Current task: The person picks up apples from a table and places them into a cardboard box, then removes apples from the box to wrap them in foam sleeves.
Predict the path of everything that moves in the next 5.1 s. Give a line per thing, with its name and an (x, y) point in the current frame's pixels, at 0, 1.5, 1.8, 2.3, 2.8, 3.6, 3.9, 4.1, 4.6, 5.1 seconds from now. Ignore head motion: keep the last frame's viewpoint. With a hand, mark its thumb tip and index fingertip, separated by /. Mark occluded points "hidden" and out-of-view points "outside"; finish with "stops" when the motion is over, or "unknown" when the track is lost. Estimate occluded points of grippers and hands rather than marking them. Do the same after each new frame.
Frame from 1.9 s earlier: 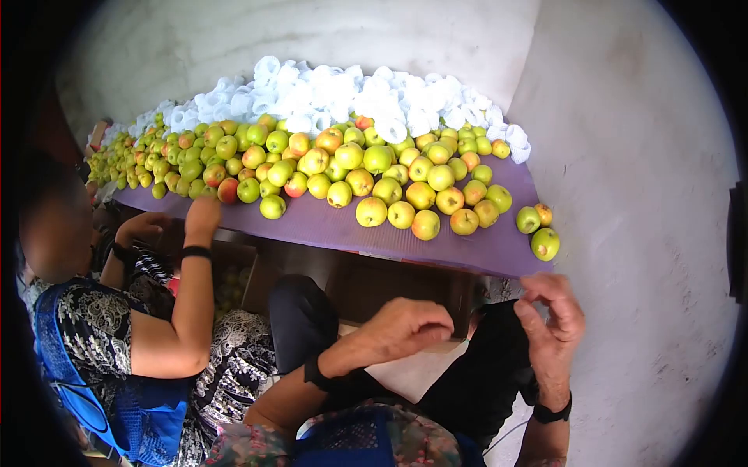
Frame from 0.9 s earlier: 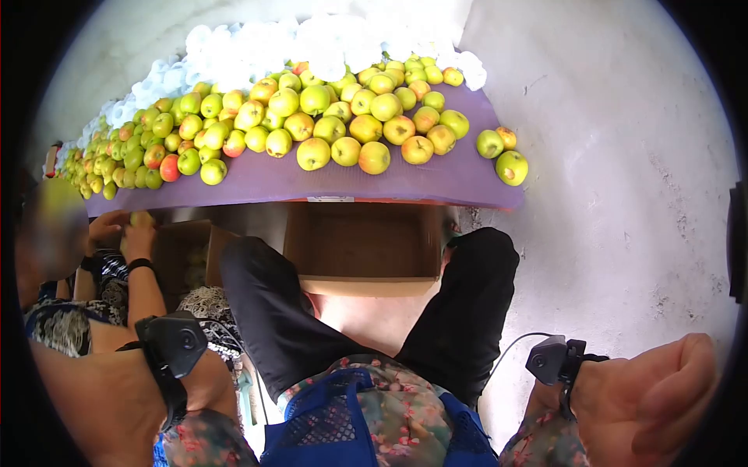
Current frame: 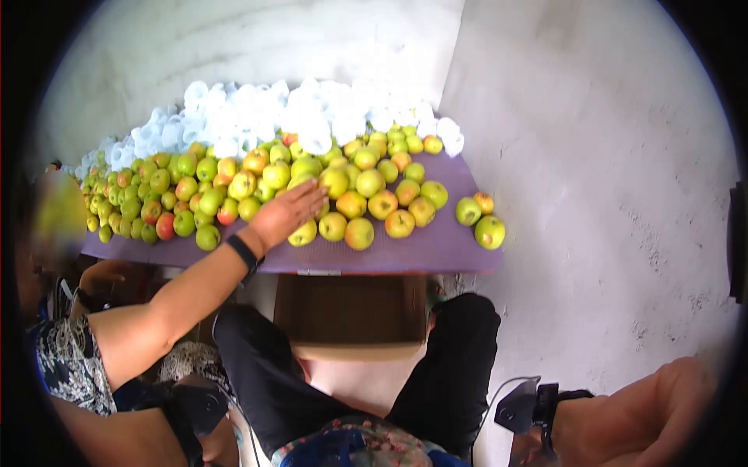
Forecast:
white foam net sleeve: (347, 127) (347, 127) (347, 127) (347, 127) (347, 127) (347, 127) (347, 127) (347, 127) (362, 127) (335, 241)
left hand: (303, 208)/(324, 194) (289, 317)/(295, 306) (326, 272)/(334, 271) (332, 263)/(337, 260) (311, 246)/(320, 248) (323, 255)/(326, 254) (325, 256)/(328, 254) (325, 255)/(328, 253) (323, 250)/(328, 248) (301, 236)/(315, 233)

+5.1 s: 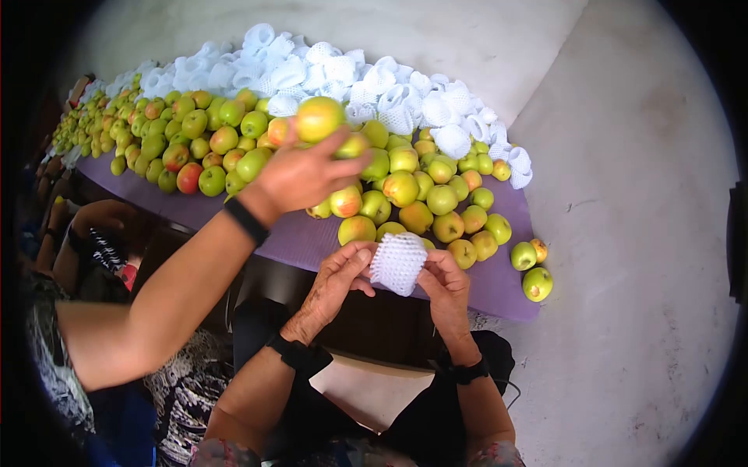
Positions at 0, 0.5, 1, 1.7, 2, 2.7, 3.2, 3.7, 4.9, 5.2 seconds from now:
white foam net sleeve: (397, 263) (386, 283) (383, 327) (400, 351) (396, 374) (366, 385) (369, 375) stops
left hand: (366, 251)/(379, 248) (374, 282)/(381, 268) (367, 328)/(360, 310) (386, 345)/(383, 338) (387, 364)/(377, 347) (267, 383)/(254, 394) (251, 412)/(244, 429) (267, 412)/(260, 426) (256, 409)/(252, 424) (318, 352)/(309, 370)
right hand: (417, 271)/(417, 255) (398, 287)/(403, 259) (385, 329)/(395, 290) (411, 347)/(412, 338) (402, 362)/(401, 356) (368, 375)/(363, 369) (372, 366)/(367, 358) (370, 362)/(368, 356) (371, 357)/(370, 356) (374, 364)/(373, 357)

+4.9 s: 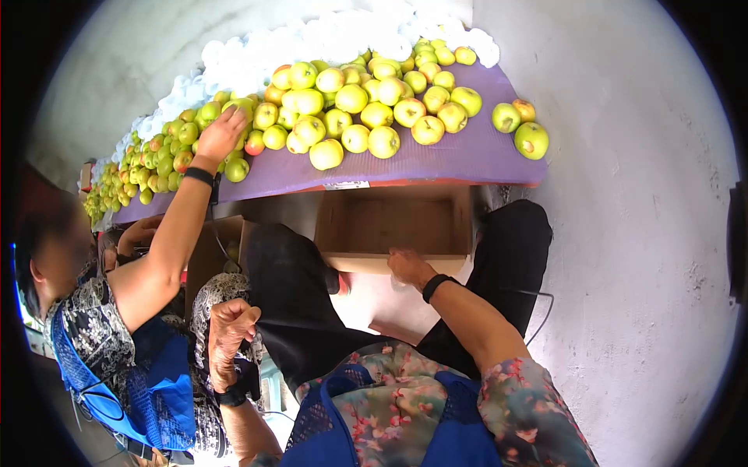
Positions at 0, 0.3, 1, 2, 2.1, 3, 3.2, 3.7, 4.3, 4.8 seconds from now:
white foam net sleeve: (402, 281) (390, 277) (381, 285) (352, 182) (345, 187) (352, 194) (347, 199) (349, 207) (361, 208) (370, 208)
yellow-green apple with a red blush: (383, 141) (383, 141) (383, 141) (383, 141) (383, 141) (383, 141) (383, 141) (380, 141) (392, 143) (358, 190)
left hand: (257, 310)/(255, 325) (260, 221)/(267, 245) (406, 232)/(408, 233) (346, 188)/(356, 172) (335, 187)/(341, 177) (349, 190)/(341, 178) (341, 193)/(334, 187) (342, 201)/(335, 193) (356, 204)/(345, 198) (363, 198)/(354, 187)
right hand: (395, 266)/(395, 266) (389, 266)/(387, 260) (381, 270)/(373, 258) (354, 164)/(355, 150) (361, 160)/(362, 145) (365, 186)/(359, 168) (369, 164)/(368, 145) (371, 155)/(376, 121) (379, 159)/(383, 118) (355, 205)/(351, 165)

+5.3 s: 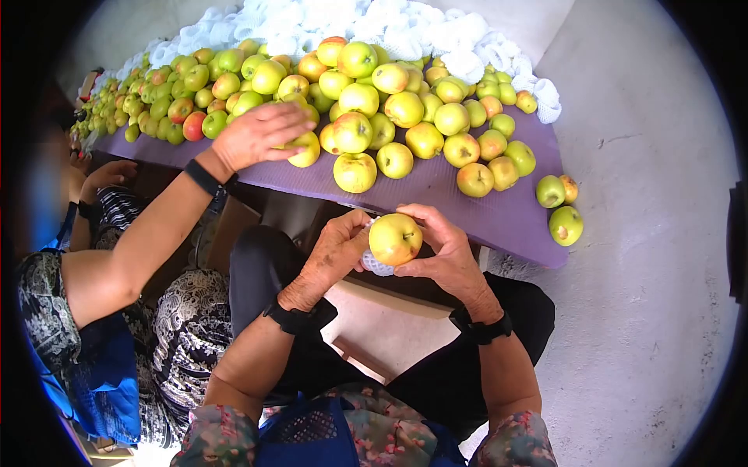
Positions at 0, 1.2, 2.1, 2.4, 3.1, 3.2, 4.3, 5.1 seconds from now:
white foam net sleeve: (379, 255) (376, 226) (395, 229) (389, 226) (386, 225) (384, 224) (396, 223) (390, 246)
yellow-green apple with a red blush: (395, 238) (384, 243) (381, 256) (385, 252) (381, 236) (380, 234) (395, 239) (394, 258)
left hand: (377, 230)/(377, 234) (384, 248)/(374, 209) (368, 267)/(384, 205) (382, 265)/(383, 204) (382, 242)/(368, 208) (379, 240)/(369, 207) (369, 230)/(367, 214) (375, 269)/(367, 250)
right hand: (393, 274)/(398, 211) (405, 261)/(407, 217) (406, 260)/(409, 240) (402, 245)/(406, 231) (409, 244)/(404, 225) (404, 245)/(404, 223) (391, 266)/(409, 212) (394, 275)/(399, 227)

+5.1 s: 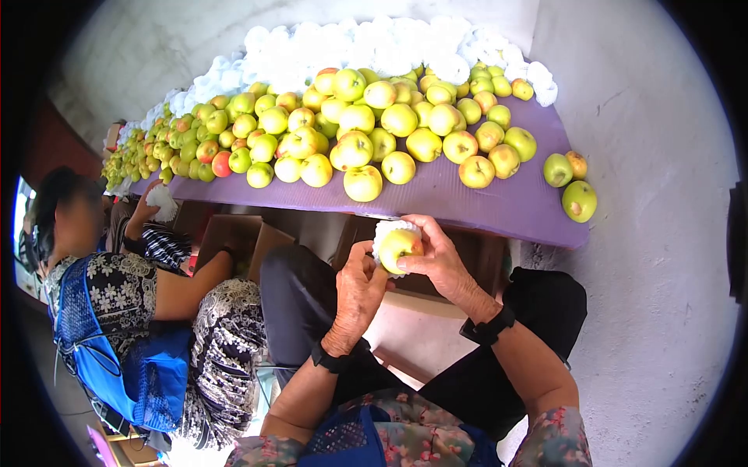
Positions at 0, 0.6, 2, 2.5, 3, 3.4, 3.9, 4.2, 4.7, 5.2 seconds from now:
white foam net sleeve: (395, 239) (400, 241) (390, 263) (388, 261) (391, 262) (379, 255) (387, 268) (388, 269) (386, 266) (393, 272)
yellow-green apple with a red blush: (400, 250) (407, 248) (395, 269) (396, 269) (396, 268) (383, 258) (388, 268) (388, 269) (386, 266) (393, 272)
left hand: (385, 263)/(377, 248) (399, 277)/(384, 255) (388, 276)/(379, 242) (396, 285)/(377, 243) (393, 278)/(381, 247) (382, 269)/(364, 240) (384, 269)/(375, 244) (384, 272)/(378, 245) (384, 268)/(377, 244) (390, 274)/(386, 246)
right hand: (397, 263)/(401, 222) (405, 256)/(412, 211) (416, 257)/(409, 244) (413, 252)/(408, 243) (411, 248)/(414, 240) (393, 277)/(392, 235) (399, 279)/(393, 243) (405, 253)/(400, 250) (409, 255)/(407, 246) (410, 256)/(405, 240)

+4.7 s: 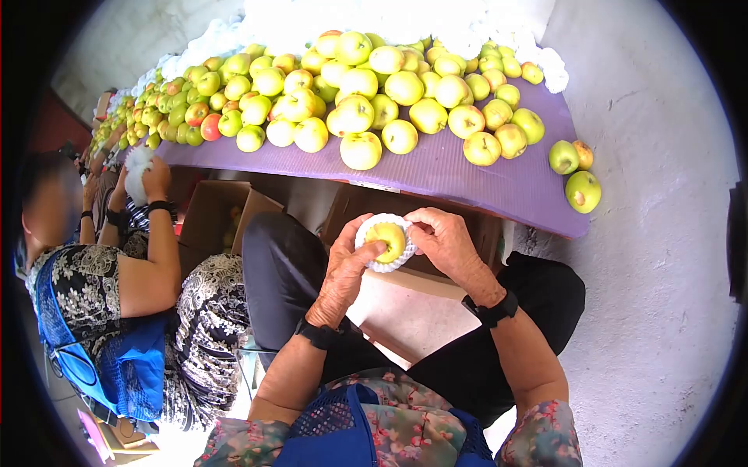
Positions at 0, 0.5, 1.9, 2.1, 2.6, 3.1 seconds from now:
white foam net sleeve: (385, 242) (392, 249) (375, 250) (387, 262) (389, 287) (400, 288)
yellow-green apple with a red blush: (385, 242) (392, 249) (380, 250) (395, 262) (397, 288) (407, 291)
left hand: (383, 244)/(375, 218) (389, 252)/(385, 220) (388, 247)/(382, 233) (357, 224)/(379, 222) (377, 240)/(416, 251) (385, 240)/(421, 261)
right hand: (411, 232)/(408, 222) (412, 233)/(407, 216) (370, 277)/(377, 224) (381, 282)/(398, 237) (371, 312)/(392, 266) (385, 306)/(410, 270)

